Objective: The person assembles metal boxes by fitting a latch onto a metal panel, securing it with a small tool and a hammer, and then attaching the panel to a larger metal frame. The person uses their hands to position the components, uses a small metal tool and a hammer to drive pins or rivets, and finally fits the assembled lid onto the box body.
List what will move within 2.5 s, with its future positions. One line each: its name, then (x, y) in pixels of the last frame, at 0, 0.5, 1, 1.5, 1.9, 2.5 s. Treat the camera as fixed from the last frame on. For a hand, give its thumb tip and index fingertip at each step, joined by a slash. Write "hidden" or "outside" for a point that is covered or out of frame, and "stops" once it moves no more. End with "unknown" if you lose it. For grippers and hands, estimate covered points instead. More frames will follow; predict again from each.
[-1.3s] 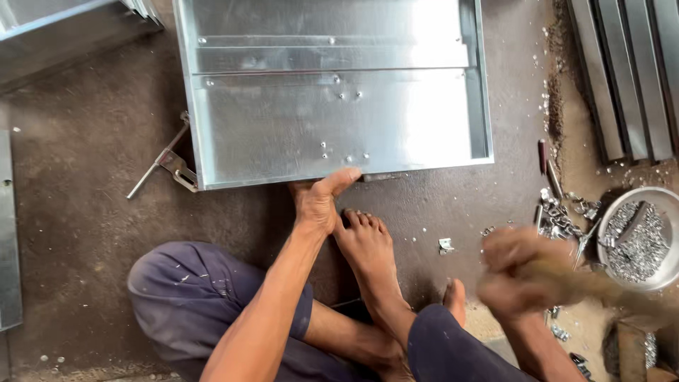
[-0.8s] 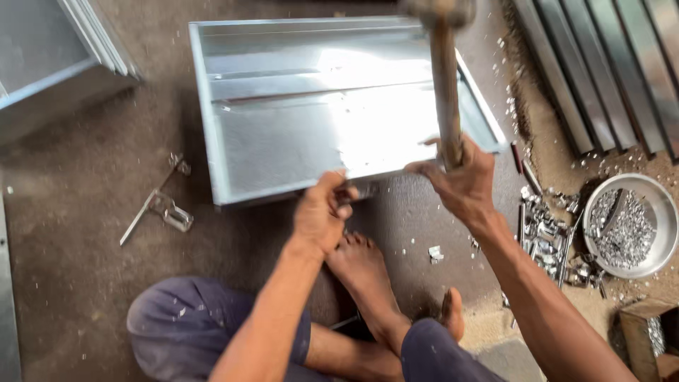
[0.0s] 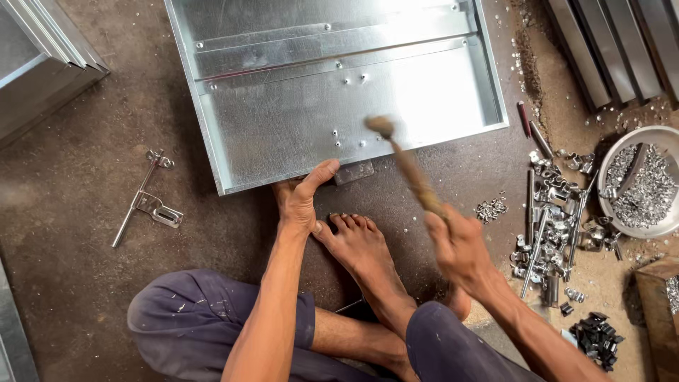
galvanized metal box lid: (337, 72) (340, 88) (347, 99) (356, 97) stops
wooden-handled hammer: (412, 175) (599, 236) (423, 202) (427, 249) stops
small metal latch bracket: (443, 239) (443, 239) (443, 239) (443, 239) (440, 227) (434, 202)
left hand: (333, 174)/(314, 153) (335, 185)/(316, 165) (337, 186)/(310, 159) (452, 235)/(471, 235) (455, 247)/(464, 248) (439, 216)/(437, 207)
right hand: (436, 222)/(431, 227) (451, 229)/(446, 236) (448, 243)/(450, 256) (492, 249)/(488, 244) (498, 232)/(502, 219) (465, 217)/(469, 212)

